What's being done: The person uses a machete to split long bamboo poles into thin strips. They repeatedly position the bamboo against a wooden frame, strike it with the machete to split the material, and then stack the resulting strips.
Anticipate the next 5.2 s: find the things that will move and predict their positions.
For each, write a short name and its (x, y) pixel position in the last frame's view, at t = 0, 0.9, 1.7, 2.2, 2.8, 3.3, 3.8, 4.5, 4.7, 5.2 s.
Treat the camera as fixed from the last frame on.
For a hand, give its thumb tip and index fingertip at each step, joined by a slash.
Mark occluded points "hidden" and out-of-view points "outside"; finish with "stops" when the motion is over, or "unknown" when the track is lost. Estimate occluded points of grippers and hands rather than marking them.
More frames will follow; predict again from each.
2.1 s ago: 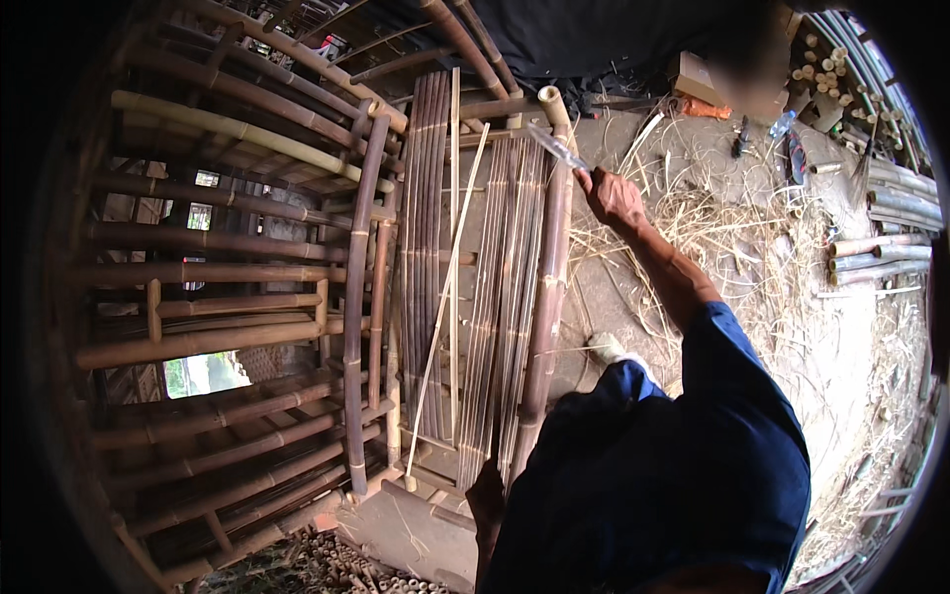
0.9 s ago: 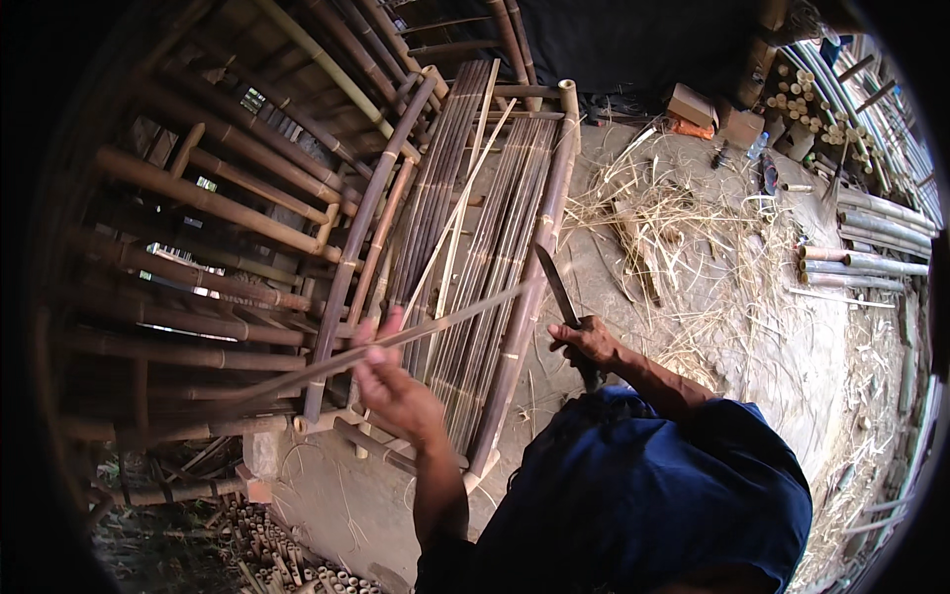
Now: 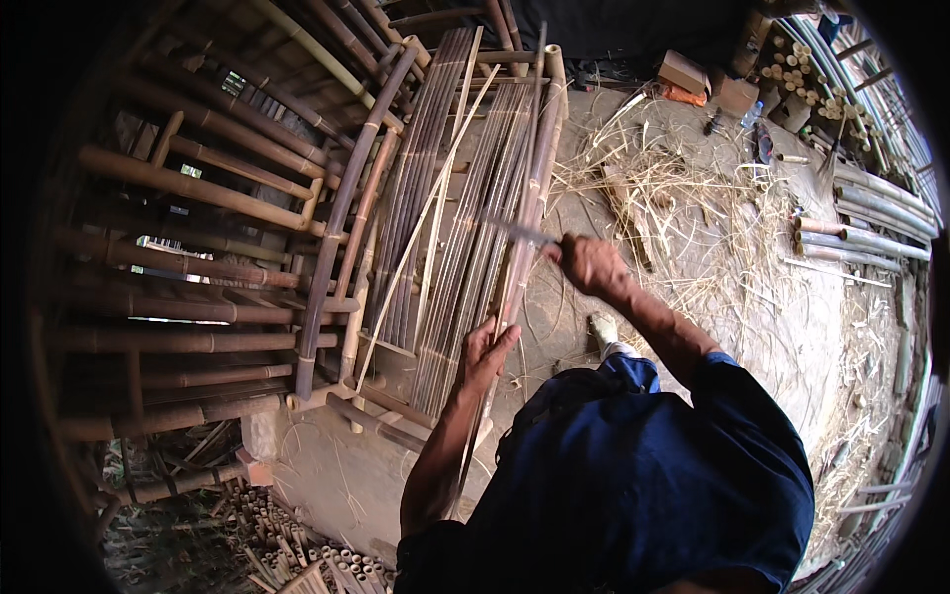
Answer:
machete with black handle: (543, 241) (540, 226) (591, 205) (585, 192) (583, 193) (670, 136) (620, 241) (584, 240) (578, 227) (589, 223)
long thin bamboo strip: (502, 279) (516, 261) (568, 240) (539, 255) (539, 273) (561, 278) (546, 275) (549, 260) (537, 264) (549, 232)
left hand: (516, 328)/(514, 311) (517, 351)/(519, 330) (482, 363)/(474, 346) (519, 319)/(525, 315) (516, 363)/(522, 358) (491, 411)/(500, 405) (513, 345)/(529, 349) (513, 342)/(527, 349) (506, 347)/(520, 354) (516, 327)/(530, 334)
right hand: (548, 256)/(572, 253) (552, 242)/(569, 237) (567, 214)/(567, 233) (577, 212)/(601, 213) (584, 205)/(613, 217) (643, 139)/(666, 148) (598, 240)/(595, 256) (568, 241)/(567, 266) (580, 238)/(601, 248) (563, 224)/(557, 247)

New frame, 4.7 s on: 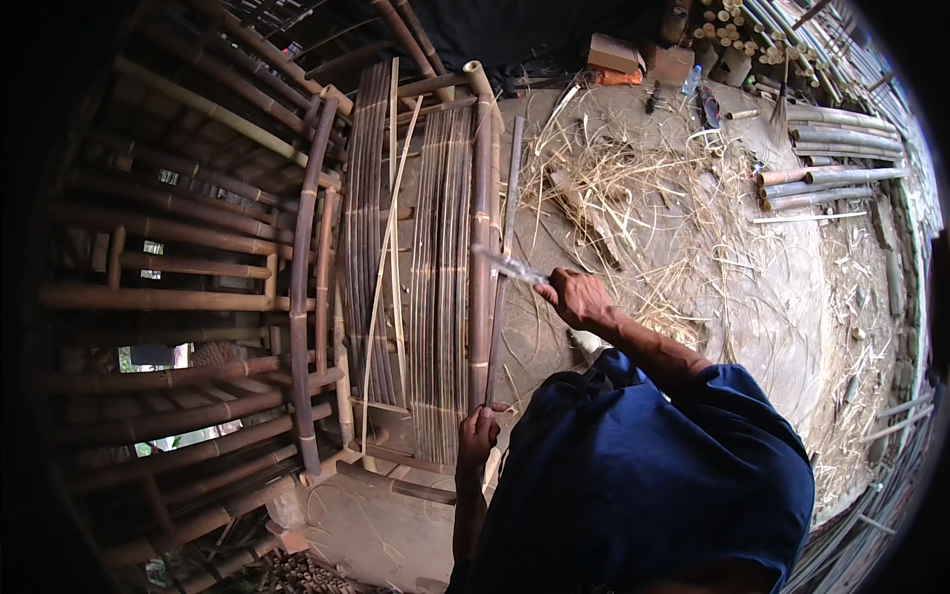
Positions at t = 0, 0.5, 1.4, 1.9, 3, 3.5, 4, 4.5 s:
machete with black handle: (531, 276) (541, 279) (576, 146) (528, 287) (492, 274) (511, 242) (573, 159) (495, 263)
long thin bamboo strip: (499, 319) (502, 292) (518, 260) (489, 308) (484, 302) (495, 303) (527, 269) (490, 243)
left hand: (486, 409)/(502, 411) (491, 391)/(507, 392) (469, 444)/(480, 454) (501, 355)/(497, 342) (505, 377)/(495, 347) (499, 431)/(486, 398) (470, 455)/(460, 437) (489, 297)/(479, 282)
right hand: (536, 291)/(560, 290) (513, 291)/(513, 309) (556, 138)/(556, 166) (535, 293)/(545, 298) (506, 292)/(522, 281) (527, 247)/(547, 249) (552, 167)/(552, 193) (516, 254)/(532, 233)

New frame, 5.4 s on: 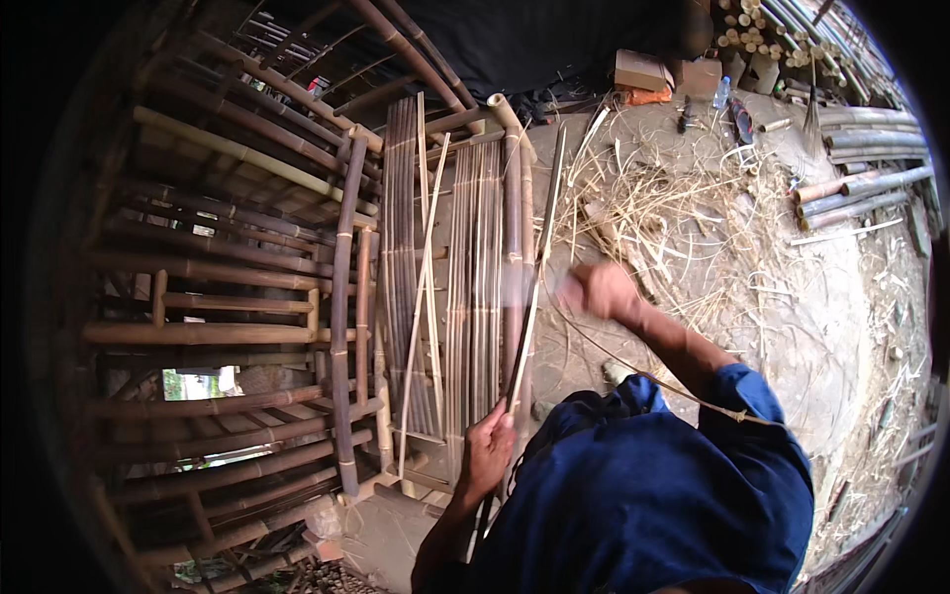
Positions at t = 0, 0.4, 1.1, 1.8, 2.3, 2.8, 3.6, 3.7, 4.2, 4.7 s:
machete with black handle: (542, 287) (633, 171) (571, 285) (604, 237) (637, 281) (471, 174) (370, 212) (407, 243) (599, 303) (547, 379)
long thin bamboo strip: (524, 349) (553, 336) (534, 349) (535, 352) (538, 336) (419, 117) (360, 266) (438, 281) (545, 361) (540, 369)
left hand: (510, 421)/(507, 396) (504, 465)/(504, 444) (518, 418)/(512, 399) (513, 436)/(508, 419) (519, 434)/(511, 415) (456, 263)/(408, 229) unknown
right hand: (565, 296)/(579, 277) (644, 184)/(641, 164) (577, 296)/(601, 296) (612, 249)/(629, 267) (634, 274)/(623, 303) (439, 184)/(435, 219) (375, 257)/(411, 226) (446, 282)/(465, 250) (602, 320)/(629, 317) (565, 369)/(585, 366)

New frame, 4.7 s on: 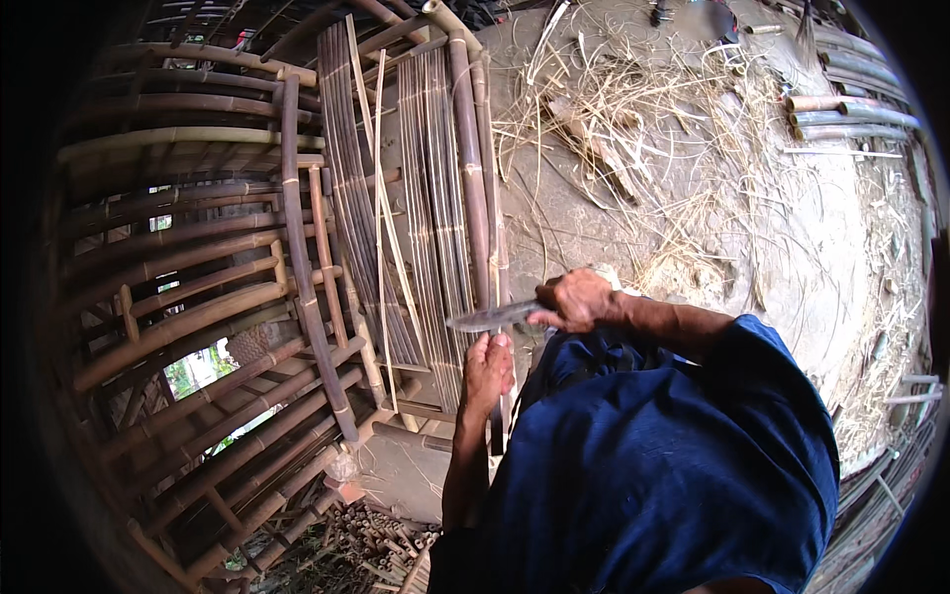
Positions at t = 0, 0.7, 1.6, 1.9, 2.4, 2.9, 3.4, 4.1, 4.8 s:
machete with black handle: (514, 312) (511, 281) (567, 188) (506, 300) (567, 171) (469, 248) (527, 164) (574, 137) (519, 240)
long thin bamboo strip: (502, 304) (502, 306) (495, 311) (498, 299) (504, 311) (406, 216) (292, 211) (529, 256) (486, 278)
left hand: (501, 334)/(507, 344) (504, 346)/(508, 354) (507, 384)/(511, 387) (510, 382)/(512, 386) (516, 391)/(517, 399) (484, 327)/(476, 324) (302, 337)/(232, 318) (486, 338)/(488, 327) (478, 339)/(468, 325)
right hand: (531, 301)/(555, 291) (526, 293)/(548, 279) (553, 190)/(575, 223) (525, 311)/(537, 278) (561, 183)/(587, 200) (450, 283)/(460, 281) (508, 220)/(534, 207) (597, 156)/(613, 138) (528, 252)/(556, 237)

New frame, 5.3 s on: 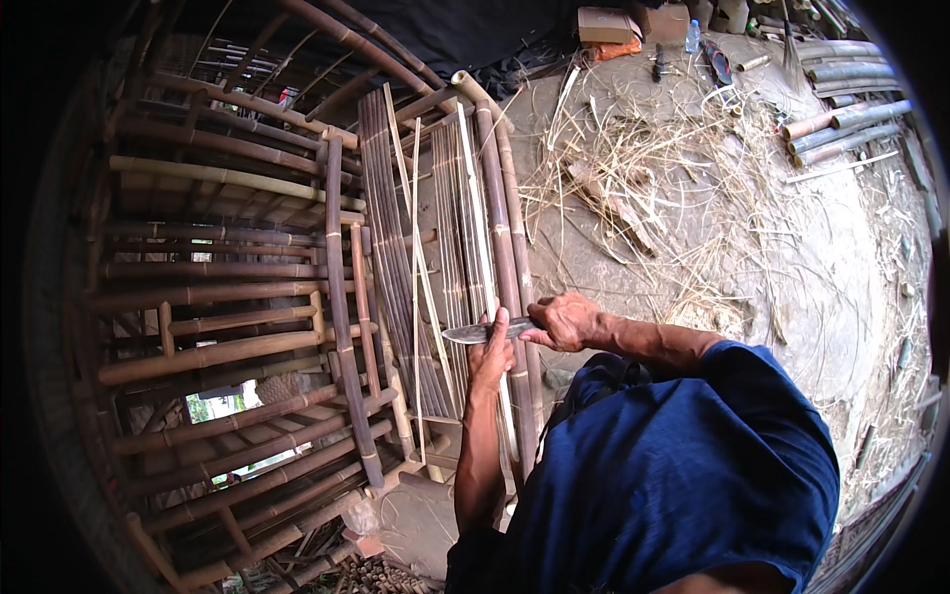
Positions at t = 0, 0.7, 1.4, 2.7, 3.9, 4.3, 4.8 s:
machete with black handle: (505, 328) (499, 341) (559, 328) (638, 231) (631, 232) (625, 231) (631, 217)
long thin bamboo strip: (490, 304) (482, 307) (522, 369) (604, 246) (611, 231) (615, 240) (621, 245)
left hand: (501, 314)/(504, 306) (506, 327)/(483, 310) (531, 396)/(527, 384) (609, 242)/(608, 249) (614, 235)/(618, 243) (618, 244)/(619, 251) (623, 239)/(627, 248)
right hand: (525, 339)/(544, 319) (523, 352)/(540, 327) (581, 343)/(589, 328) (658, 234)/(660, 236) (635, 233)/(642, 237) (635, 234)/(644, 239) (635, 221)/(643, 226)

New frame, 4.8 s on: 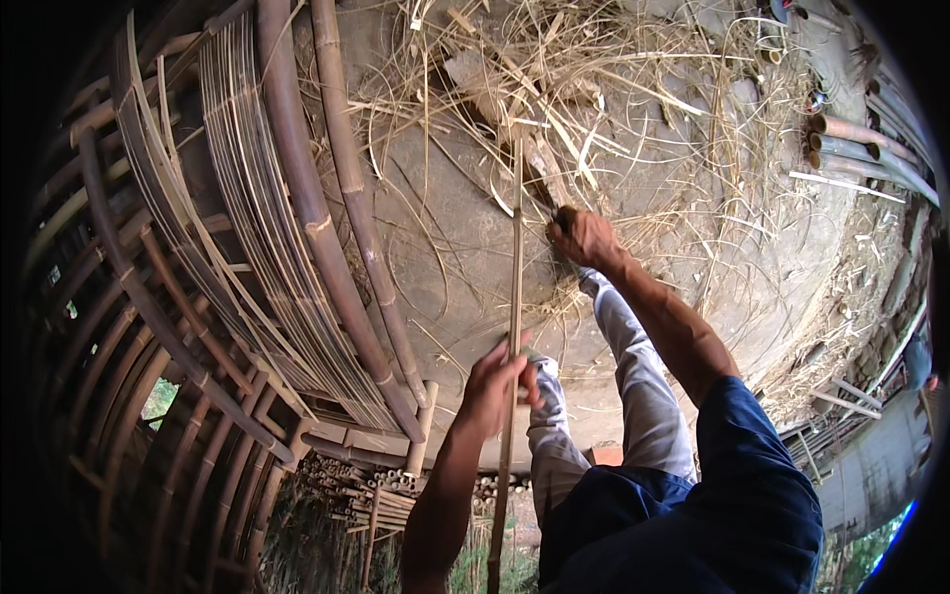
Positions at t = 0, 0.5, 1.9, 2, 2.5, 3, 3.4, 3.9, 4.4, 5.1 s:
machete with black handle: (546, 208) (508, 352) (397, 508) (392, 486) (485, 545) outside outside (406, 590) outside (385, 559)
long thin bamboo strip: (514, 349) (507, 404) (461, 576) (461, 574) outside outside outside outside outside outside
left hand: (518, 356)/(524, 337) (526, 445)/(515, 408) (476, 588)/(470, 572) (476, 590)/(472, 573) outside outside outside/(449, 585) outside/(427, 589) outside outside/(429, 590)
right hand: (552, 225)/(564, 227) (545, 333)/(552, 320) (439, 515)/(453, 500) (452, 502)/(467, 475) (492, 544)/(497, 499) outside outside outside/(420, 580) outside (406, 576)/(421, 545)

